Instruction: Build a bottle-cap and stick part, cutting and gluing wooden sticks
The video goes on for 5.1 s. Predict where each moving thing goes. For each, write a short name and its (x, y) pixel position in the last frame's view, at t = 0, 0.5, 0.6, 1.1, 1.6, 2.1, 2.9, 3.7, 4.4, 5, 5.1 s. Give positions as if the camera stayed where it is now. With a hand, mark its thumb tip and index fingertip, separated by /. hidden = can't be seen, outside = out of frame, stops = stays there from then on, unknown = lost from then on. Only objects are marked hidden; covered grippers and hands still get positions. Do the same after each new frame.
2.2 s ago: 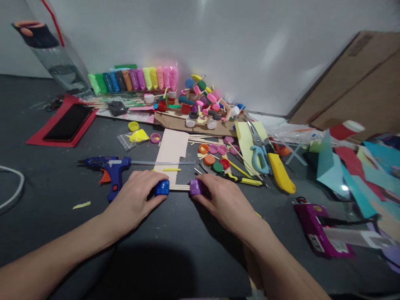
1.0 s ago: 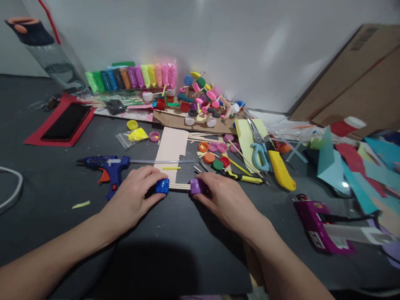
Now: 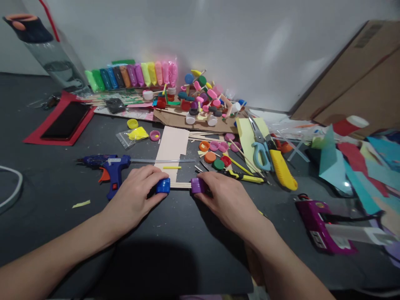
blue bottle-cap wheel with wooden sticks: (168, 186) (168, 186) (168, 186) (168, 186) (168, 185) (168, 186) (168, 186) (170, 184) (168, 197) (174, 197) (174, 197)
left hand: (164, 189)/(169, 179) (165, 188)/(169, 179) (165, 189)/(169, 180) (166, 190)/(169, 179) (165, 189)/(169, 179) (165, 189)/(169, 179) (165, 190)/(169, 179) (163, 190)/(166, 173) (164, 201)/(170, 190) (168, 207)/(169, 190) (169, 206)/(168, 183)
right hand: (198, 190)/(200, 187) (197, 190)/(200, 188) (197, 190)/(200, 188) (197, 189)/(199, 189) (197, 189)/(199, 189) (197, 189)/(199, 189) (197, 190)/(200, 189) (201, 188)/(204, 172) (208, 174)/(206, 169) (208, 173)/(206, 172) (210, 171)/(208, 170)

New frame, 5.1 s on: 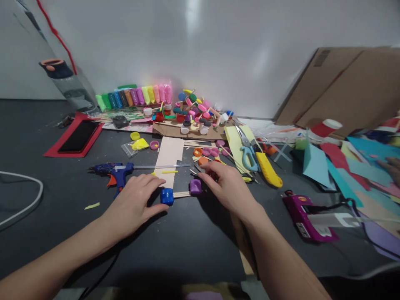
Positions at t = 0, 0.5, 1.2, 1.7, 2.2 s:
purple bottle-cap wheel: (196, 187) (195, 185) (108, 204) (79, 209) (150, 169)
blue hot glue gun: (116, 172) (116, 172) (110, 172) (117, 163) (205, 145)
left hand: (168, 203)/(166, 184) (156, 193)/(154, 177) (106, 213)/(106, 197) (77, 220)/(69, 200) (149, 178)/(148, 163)
right hand: (201, 172)/(200, 171) (196, 191)/(194, 182) (109, 182)/(121, 179) (119, 173)/(125, 171) (195, 161)/(202, 169)

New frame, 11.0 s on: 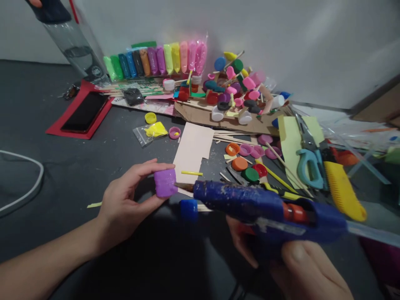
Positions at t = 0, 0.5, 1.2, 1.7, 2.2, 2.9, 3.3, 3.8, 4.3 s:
purple bottle-cap wheel: (166, 182) (96, 155) (70, 154) (139, 199) (159, 204) (176, 208) (176, 209) stops
blue bottle-cap wheel with wooden sticks: (194, 208) (194, 208) (194, 208) (185, 212) (205, 248) (223, 224) (215, 218) stops
blue hot glue gun: (269, 213) (226, 169) (147, 153) (128, 152) stops
left hand: (166, 190)/(165, 167) (116, 167)/(84, 134) (97, 170)/(52, 133) (145, 204)/(138, 183) unknown
right hand: (286, 230)/(244, 221) (235, 168)/(211, 212) (125, 160)/(130, 168) (186, 229)/(183, 202) (205, 274)/(222, 235) (236, 236)/(228, 214) (226, 229)/(221, 209) (224, 227)/(219, 208) (223, 225)/(216, 205)

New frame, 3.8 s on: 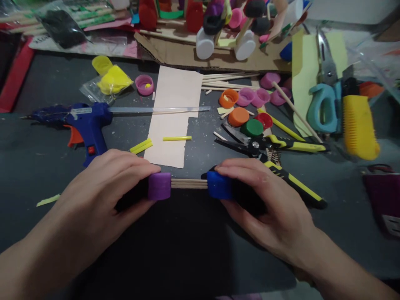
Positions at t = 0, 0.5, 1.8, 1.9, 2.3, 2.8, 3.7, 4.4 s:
purple bottle-cap wheel: (160, 186) (162, 188) (172, 194) (175, 197) (179, 201) stops
blue bottle-cap wheel with wooden sticks: (211, 184) (212, 184) (219, 193) (201, 193) (199, 197) (199, 199) stops
left hand: (157, 194)/(160, 175) (160, 198)/(164, 177) (173, 205)/(174, 185) (176, 208)/(177, 188) (178, 209)/(182, 190) (179, 211)/(181, 191) (180, 210)/(184, 190) (178, 210)/(185, 190)
right hand: (224, 194)/(217, 174) (223, 193)/(213, 171) (212, 198)/(207, 181) (210, 196)/(205, 187) (209, 193)/(205, 200) (208, 194)/(205, 200) (206, 198)/(204, 204) (207, 199)/(206, 206)

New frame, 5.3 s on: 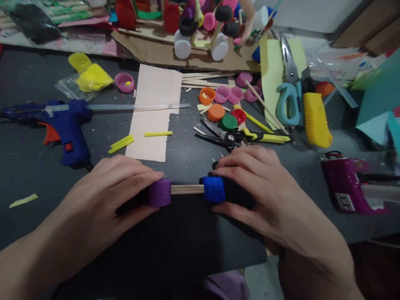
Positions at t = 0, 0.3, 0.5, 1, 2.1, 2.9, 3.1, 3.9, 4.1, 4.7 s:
blue bottle-cap wheel with wooden sticks: (207, 189) (206, 190) (206, 189) (205, 187) (205, 187) (206, 188) (207, 189) (181, 193) stops
left hand: (155, 198)/(163, 182) (157, 199)/(164, 181) (156, 201)/(163, 181) (158, 201)/(164, 181) (155, 201)/(167, 181) (156, 201)/(159, 185) (156, 202)/(159, 188) (163, 205)/(166, 190) stops
right hand: (213, 204)/(215, 179) (210, 196)/(210, 182) (211, 194)/(210, 180) (211, 193)/(209, 178) (210, 192)/(208, 177) (212, 196)/(210, 177) (208, 203)/(207, 175) (183, 190)/(183, 195) (185, 190)/(182, 196) (186, 186)/(185, 197)

